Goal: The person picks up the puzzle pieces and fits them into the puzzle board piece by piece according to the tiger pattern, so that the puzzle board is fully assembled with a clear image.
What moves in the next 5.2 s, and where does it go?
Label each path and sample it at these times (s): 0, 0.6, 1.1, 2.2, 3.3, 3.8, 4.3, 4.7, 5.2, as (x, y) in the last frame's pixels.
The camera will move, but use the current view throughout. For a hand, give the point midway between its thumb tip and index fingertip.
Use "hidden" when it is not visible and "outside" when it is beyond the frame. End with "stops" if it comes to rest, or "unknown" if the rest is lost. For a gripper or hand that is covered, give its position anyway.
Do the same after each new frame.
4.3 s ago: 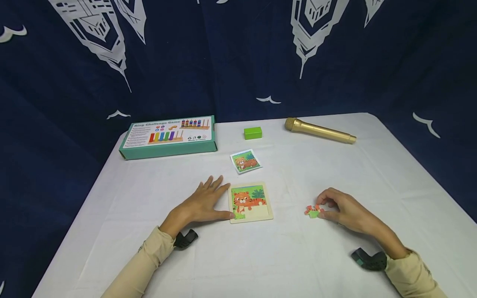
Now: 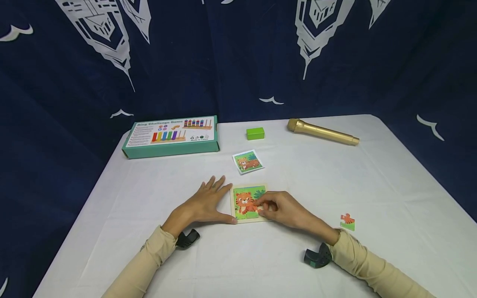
right hand: (263, 210) (263, 210) (262, 211) (260, 215) (277, 207) (326, 196) (350, 210) (355, 218) (354, 220)

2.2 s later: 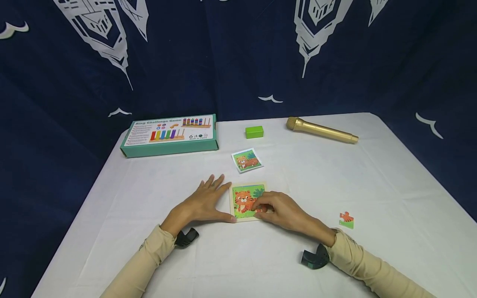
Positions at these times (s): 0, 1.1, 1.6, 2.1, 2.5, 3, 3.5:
right hand: (259, 214) (276, 206) (325, 194) (349, 208) (354, 216) (353, 219) (352, 209)

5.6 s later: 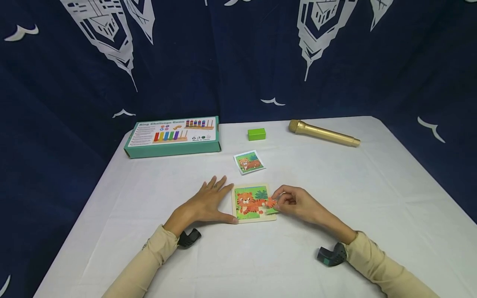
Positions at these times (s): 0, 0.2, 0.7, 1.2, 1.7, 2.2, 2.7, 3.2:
right hand: (280, 204) (278, 203) (275, 205) (274, 209) stops

